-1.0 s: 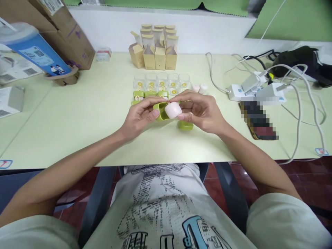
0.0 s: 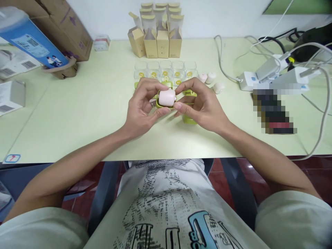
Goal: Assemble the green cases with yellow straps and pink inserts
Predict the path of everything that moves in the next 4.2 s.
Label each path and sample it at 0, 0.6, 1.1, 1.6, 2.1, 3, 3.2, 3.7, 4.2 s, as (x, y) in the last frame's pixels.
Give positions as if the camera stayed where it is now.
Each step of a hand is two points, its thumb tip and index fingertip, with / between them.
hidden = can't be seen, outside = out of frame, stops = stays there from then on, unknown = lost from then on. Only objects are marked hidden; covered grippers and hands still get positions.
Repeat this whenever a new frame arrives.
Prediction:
green case with yellow strap: (164, 104) (177, 104) (177, 105) (178, 98) (185, 83) (182, 77) (178, 89) (177, 86) (175, 84)
pink rounded insert: (167, 98) (171, 105) (170, 105) (168, 97) (175, 81) (180, 83) (177, 94) (176, 92) (175, 91)
left hand: (172, 114)/(167, 90) (178, 117)/(178, 96) (179, 118)/(175, 96) (172, 112)/(168, 94) (166, 104)/(164, 87) (127, 80)/(127, 75) (132, 82)/(132, 81) (133, 83)/(135, 85) (134, 83)/(135, 85)
right hand: (175, 109)/(174, 94) (174, 112)/(173, 104) (175, 111)/(173, 101) (171, 115)/(170, 90) (177, 103)/(186, 79) (181, 86)/(179, 74) (180, 93)/(176, 87) (180, 88)/(174, 85) (178, 86)/(173, 82)

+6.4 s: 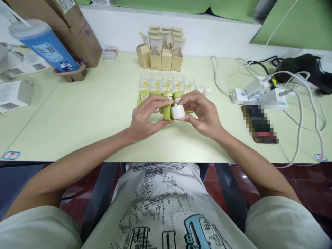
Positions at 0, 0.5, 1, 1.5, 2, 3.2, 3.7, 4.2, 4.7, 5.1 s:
green case with yellow strap: (168, 113) (168, 111) (175, 109) (174, 113) (175, 112) (196, 92) (182, 98) (179, 106) stops
pale pinkish-white rounded insert: (177, 111) (178, 111) (178, 118) (176, 121) (177, 118) (190, 89) (177, 102) (178, 111) stops
left hand: (177, 128)/(174, 103) (175, 123)/(171, 101) (175, 126)/(172, 118) (172, 127)/(169, 121) (174, 128)/(170, 120) (170, 125)/(182, 121) (153, 97)/(158, 102) (163, 108)/(167, 104) stops
right hand: (181, 126)/(180, 106) (176, 124)/(170, 106) (172, 133)/(170, 115) (169, 132)/(168, 119) (171, 131)/(168, 115) (187, 104)/(193, 83) (181, 107)/(180, 88) (180, 108)/(175, 102) (180, 107)/(176, 100) (187, 103)/(186, 98)

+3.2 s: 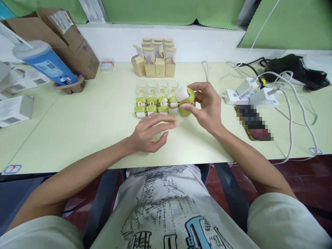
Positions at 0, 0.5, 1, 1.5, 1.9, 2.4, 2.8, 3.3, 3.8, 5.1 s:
green case with yellow strap: (188, 97) (176, 103) (175, 110) stops
green case with yellow strap: (185, 111) hidden hidden hidden (184, 112) (189, 119) (199, 124) (184, 117) (163, 108) (166, 111)
green case with yellow strap: hidden hidden hidden hidden (181, 103) (188, 118) stops
pale pinkish-white rounded insert: (182, 94) (172, 107) (174, 114) stops
pale pink rounded insert: (201, 94) (201, 94) (201, 94) (201, 94) (201, 94) (201, 94) (201, 94) (216, 80) (183, 98) (173, 114)
left hand: (166, 129)/(177, 124) (148, 104)/(153, 108) (159, 113)/(163, 109) (159, 113)/(164, 111) (159, 113)/(164, 109) (165, 123)/(172, 121) (192, 130)/(201, 122) (195, 142)/(203, 138) (170, 123)/(171, 101) (171, 129)/(165, 101)
right hand: (180, 108)/(185, 88) (175, 111)/(174, 93) (176, 112)/(171, 107) (175, 111)/(172, 104) (182, 107)/(181, 102) (192, 96)/(191, 100) (202, 89)/(199, 87) (211, 78)/(213, 72) (185, 105)/(182, 91) (172, 125)/(163, 112)

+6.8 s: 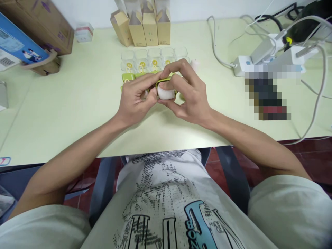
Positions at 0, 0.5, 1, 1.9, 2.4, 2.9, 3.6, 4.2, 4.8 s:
green case with yellow strap: (163, 82) (169, 85) (177, 72) (185, 72) (179, 74) stops
green case with yellow strap: (182, 97) (182, 97) (182, 97) (182, 97) (182, 97) (182, 97) (187, 100) (147, 77) (152, 86)
pale pink rounded insert: (166, 91) (166, 90) (168, 74) (185, 81) (181, 82) (182, 82) hidden hidden hidden
pink rounded insert: (195, 64) (195, 64) (195, 64) (195, 64) (195, 64) (195, 64) (213, 38) (173, 69) (165, 84)
left hand: (159, 91)/(169, 79) (155, 94)/(168, 75) (161, 104)/(172, 82) (116, 69)/(109, 54) (120, 75)/(114, 65) (124, 64)/(115, 60) (180, 101)/(198, 93) (157, 94)/(152, 65) (155, 95)/(161, 76)
right hand: (154, 103)/(155, 92) (157, 101)/(157, 84) (162, 88)/(169, 63) (191, 76)/(182, 70) (184, 79)/(177, 75) (193, 65)/(188, 57) (207, 44)/(210, 29) (178, 79)/(172, 59) (172, 90)/(163, 77)

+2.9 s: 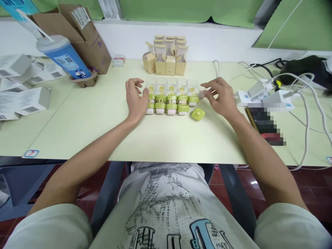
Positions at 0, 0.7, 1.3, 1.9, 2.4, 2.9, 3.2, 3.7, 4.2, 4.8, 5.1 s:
green case with yellow strap: (198, 114) (198, 120) (173, 102) (175, 108) (176, 107) (177, 106) (178, 106) (178, 106) (178, 109) (183, 110) (185, 112)
pink rounded insert: (202, 94) (220, 78) (193, 98) (186, 107) (185, 107) (184, 106) (183, 113) (182, 114) stops
left hand: (150, 87)/(144, 84) (192, 120)/(207, 116) (178, 114)/(176, 93) (177, 114)/(181, 101) (179, 116)/(181, 102) (178, 114)/(182, 100) (178, 118)/(182, 98) (180, 118)/(182, 107) (178, 117)/(181, 115) (185, 122)/(186, 110) (179, 110)/(176, 119)
right hand: (203, 94)/(199, 87) (215, 82)/(217, 72) (196, 105)/(191, 91) (191, 112)/(183, 102) (189, 113)/(182, 102) (186, 113)/(181, 100) (184, 121)/(175, 109) (178, 121)/(174, 113) (176, 120)/(173, 113) (178, 124)/(174, 106) (179, 129)/(173, 105)

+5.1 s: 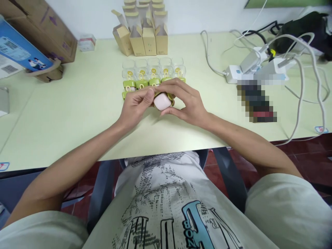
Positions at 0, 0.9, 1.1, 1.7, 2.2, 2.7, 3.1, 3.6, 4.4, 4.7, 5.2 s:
green case with yellow strap: (167, 98) (164, 106) (164, 105) (188, 85) (181, 93) stops
pink rounded insert: (162, 102) (160, 110) (160, 109) (186, 91) (180, 98) stops
left hand: (158, 95)/(159, 107) (159, 102)/(155, 112) (157, 97)/(153, 109) (119, 67)/(111, 63) (115, 64)/(118, 60) (116, 62)/(118, 61) (117, 63)/(119, 61) (119, 64)/(120, 60) (122, 65)/(122, 61) (118, 59)/(119, 56) (116, 55)/(115, 50)
right hand: (161, 118)/(153, 91) (159, 127)/(154, 100) (158, 126)/(157, 100) (183, 95)/(182, 76) (178, 98)/(174, 87) (184, 72)/(182, 59) (180, 76)/(178, 78) (179, 78)/(178, 77) (180, 78)/(177, 77) (191, 56)/(189, 50) (179, 51)/(176, 49)

